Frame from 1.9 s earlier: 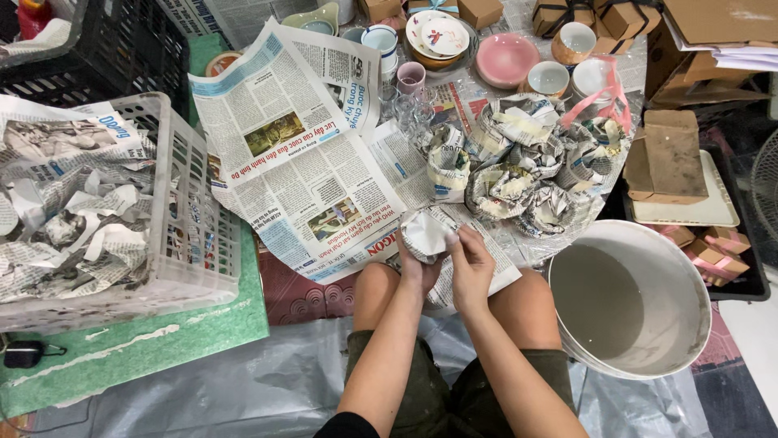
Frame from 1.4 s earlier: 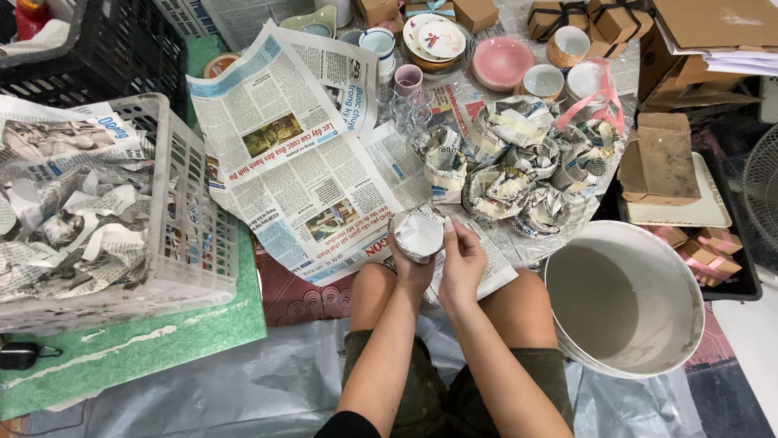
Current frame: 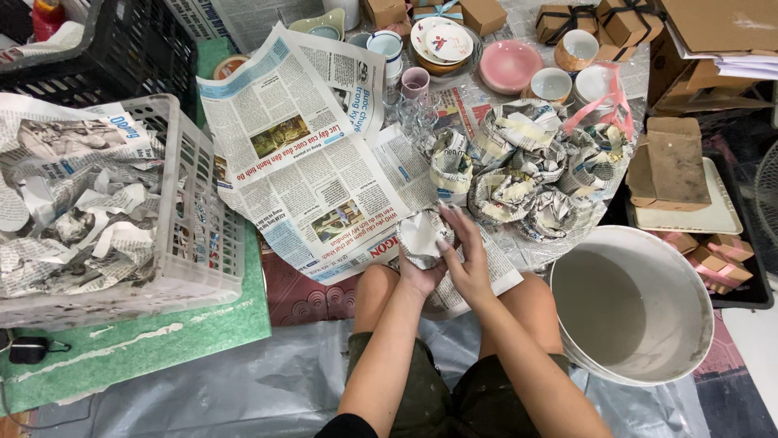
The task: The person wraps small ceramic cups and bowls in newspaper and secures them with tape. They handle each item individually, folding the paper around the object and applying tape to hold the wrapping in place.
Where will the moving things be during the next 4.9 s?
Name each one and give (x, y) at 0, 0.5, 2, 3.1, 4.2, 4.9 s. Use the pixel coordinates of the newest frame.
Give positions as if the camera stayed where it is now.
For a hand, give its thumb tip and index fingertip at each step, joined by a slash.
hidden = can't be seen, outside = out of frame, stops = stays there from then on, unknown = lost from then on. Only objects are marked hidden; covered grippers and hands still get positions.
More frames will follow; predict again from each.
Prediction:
newspaper-wrapped cup: (424, 238) (425, 237) (431, 247) (434, 243) stops
left hand: (405, 230)/(429, 222) (411, 230)/(436, 225) (415, 233)/(444, 235) (405, 235)/(423, 220) (415, 236)/(423, 221) (425, 240)/(427, 224)
right hand: (440, 247)/(448, 214) (445, 247)/(443, 226) (456, 243)/(461, 239) (455, 241)/(459, 223) (462, 238)/(461, 223) (465, 229)/(464, 220)

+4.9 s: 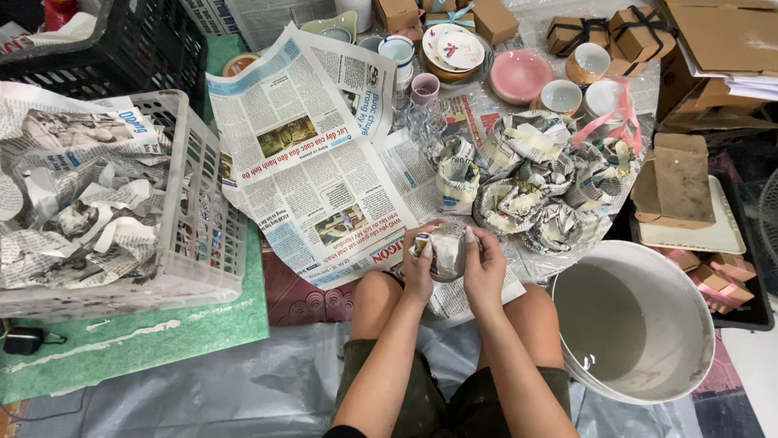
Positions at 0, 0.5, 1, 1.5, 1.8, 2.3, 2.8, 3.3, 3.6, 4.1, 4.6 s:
newspaper-wrapped cup: (442, 251) (439, 251) (428, 251) (426, 256) (417, 258) (434, 256) (459, 259) (365, 228) (360, 232) (369, 226) (434, 256)
roll of masking tape: hidden hidden hidden hidden hidden hidden hidden hidden (409, 230) (442, 244) (470, 242)
left hand: (429, 247)/(431, 231) (416, 244)/(426, 226) (393, 247)/(427, 232) (420, 243)/(443, 238) (402, 238)/(432, 239) (405, 246)/(436, 236) (440, 245)/(447, 237) (330, 234)/(339, 218) (332, 230)/(350, 220) (339, 224)/(357, 211) (403, 237)/(432, 235)
right hand: (469, 238)/(468, 228) (466, 242)/(466, 233) (457, 244)/(457, 235) (440, 275)/(450, 242) (467, 257)/(466, 240) (458, 258)/(457, 239) (494, 250)/(487, 238) (420, 235)/(417, 224) (403, 244)/(405, 227) (454, 270)/(456, 258) (471, 285)/(475, 273)

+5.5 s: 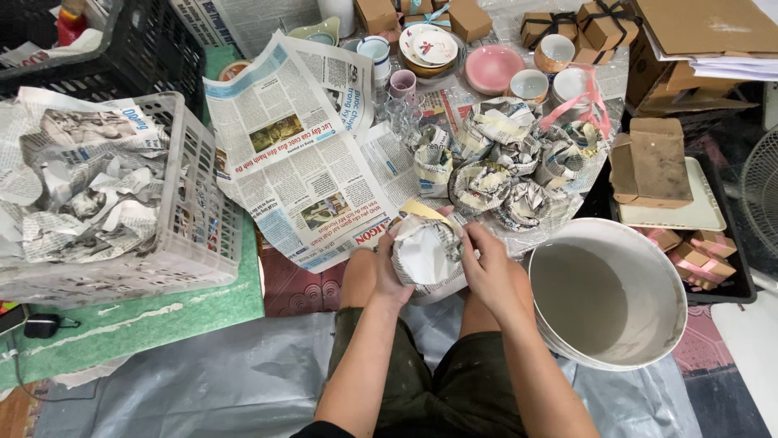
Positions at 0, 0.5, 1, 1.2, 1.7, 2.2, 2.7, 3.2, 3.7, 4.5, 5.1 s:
newspaper-wrapped cup: (427, 252) (382, 234) (402, 236) (408, 234) (430, 245) (435, 234) (437, 242) (440, 241) (428, 221) (439, 218) (425, 233)
roll of masking tape: (432, 221) (435, 226) (459, 242) (473, 228) (482, 347) (464, 293) (482, 290) (473, 289) (479, 235) (497, 225) (448, 281)
left hand: (392, 224)/(431, 210) (363, 222)/(393, 205) (373, 223)/(406, 218) (375, 219)/(401, 208) (434, 245)/(420, 221) (449, 250)/(446, 222) (452, 274)/(449, 239) (450, 269)/(442, 239) (449, 243)/(432, 217) (456, 231)/(440, 195) (438, 253)/(418, 218)
right hand: (458, 233)/(459, 240) (505, 234)/(493, 250) (536, 246)/(513, 249) (522, 259)/(521, 236) (524, 333)/(513, 303) (492, 271)/(479, 267) (461, 223)/(457, 214) (451, 218)/(459, 203) (465, 277)/(477, 262) (513, 194)/(505, 170) (468, 226)/(472, 226)

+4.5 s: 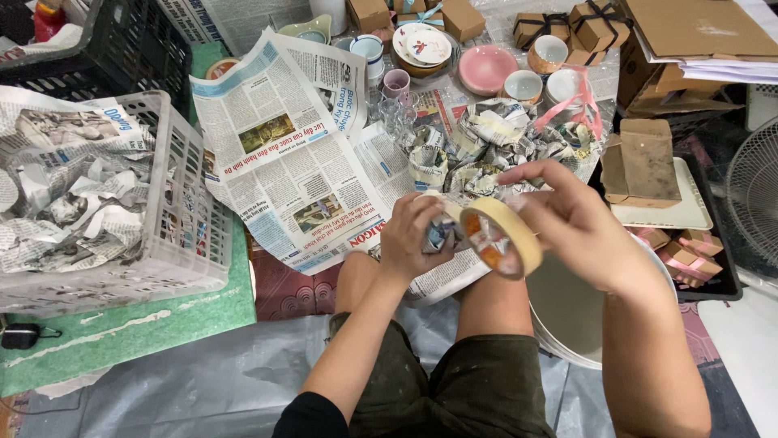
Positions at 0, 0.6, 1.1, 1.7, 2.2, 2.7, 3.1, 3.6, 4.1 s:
newspaper-wrapped cup: (439, 227) (425, 243) (428, 240) (427, 238) (428, 241) (412, 231) (404, 223) (413, 228) (411, 224)
roll of masking tape: (500, 238) (448, 292) (479, 286) (491, 231) (471, 229) (455, 222) (480, 210) (450, 243) (462, 273)
left hand: (455, 241)/(441, 205) (438, 264)/(418, 229) (454, 265)/(445, 239) (441, 246)/(438, 226) (443, 263)/(438, 240) (434, 248)/(423, 227) (421, 237)/(413, 217) (423, 253)/(421, 225) (419, 251)/(424, 221)
right hand: (518, 207)/(508, 182) (468, 236)/(472, 236) (491, 248)/(500, 232) (507, 230)/(497, 199) (463, 251)/(462, 231) (453, 241)/(458, 232) (472, 229)/(480, 221) (443, 241)/(443, 218) (446, 239)/(451, 233)

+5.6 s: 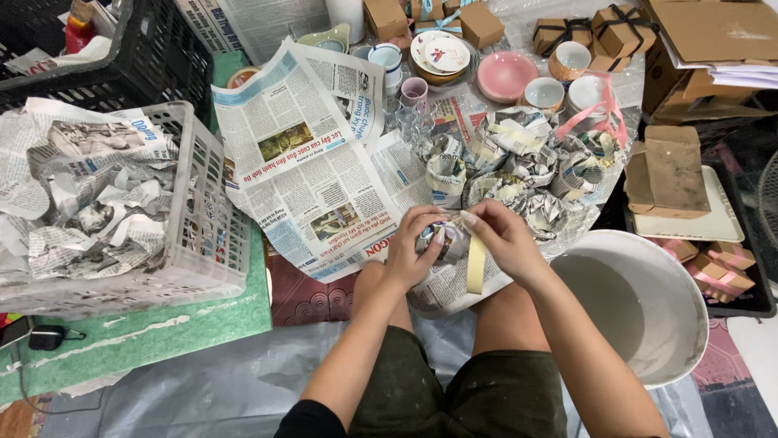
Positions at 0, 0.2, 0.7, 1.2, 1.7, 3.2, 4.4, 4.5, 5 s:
newspaper-wrapped cup: (442, 238) (435, 236) (437, 235) (448, 238) (442, 238) (428, 215) (421, 224) stops
roll of masking tape: (477, 263) (460, 254) (484, 267) (560, 271) (565, 296) (442, 242) (452, 242) (453, 247) (469, 250)
left hand: (444, 238)/(442, 222) (447, 234)/(441, 218) (453, 241)/(449, 234) (462, 255)/(457, 247) (452, 251)/(453, 239) (422, 207)/(416, 194) (422, 246)/(418, 225) (425, 255)/(433, 241) (426, 255)/(438, 246)
right hand: (469, 222)/(466, 220) (457, 220)/(457, 217) (461, 229)/(465, 231) (480, 250)/(485, 261) (486, 256)/(481, 246) (435, 244)/(453, 207) (439, 252)/(445, 236) (441, 253)/(445, 237) (450, 261)/(453, 251)

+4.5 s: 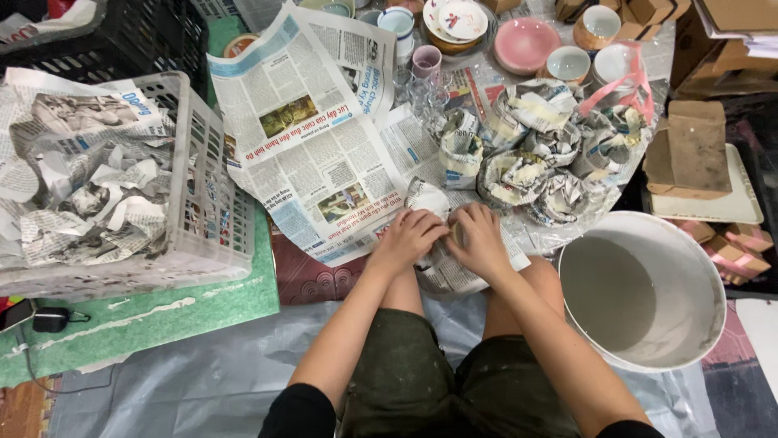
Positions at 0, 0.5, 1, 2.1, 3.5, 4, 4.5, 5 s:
newspaper-wrapped cup: (427, 204) (423, 209) (428, 210) (412, 205) (442, 225) (466, 253) (478, 273) (478, 281)
roll of masking tape: (462, 231) (479, 234) (497, 233) (495, 226) (495, 255) hidden hidden hidden
left hand: (432, 239)/(441, 224) (432, 239)/(445, 230) (448, 237)/(451, 228) (432, 223)/(437, 204) (443, 244)/(425, 193) (477, 290)/(465, 213) (466, 298)/(476, 240) (458, 304)/(499, 273)
right hand: (449, 237)/(454, 220) (459, 245)/(461, 235) (470, 248)/(471, 245) (476, 239)/(473, 218) (472, 218)/(467, 208) (518, 254)/(504, 246) (539, 298)/(530, 284) (542, 310)/(530, 295)

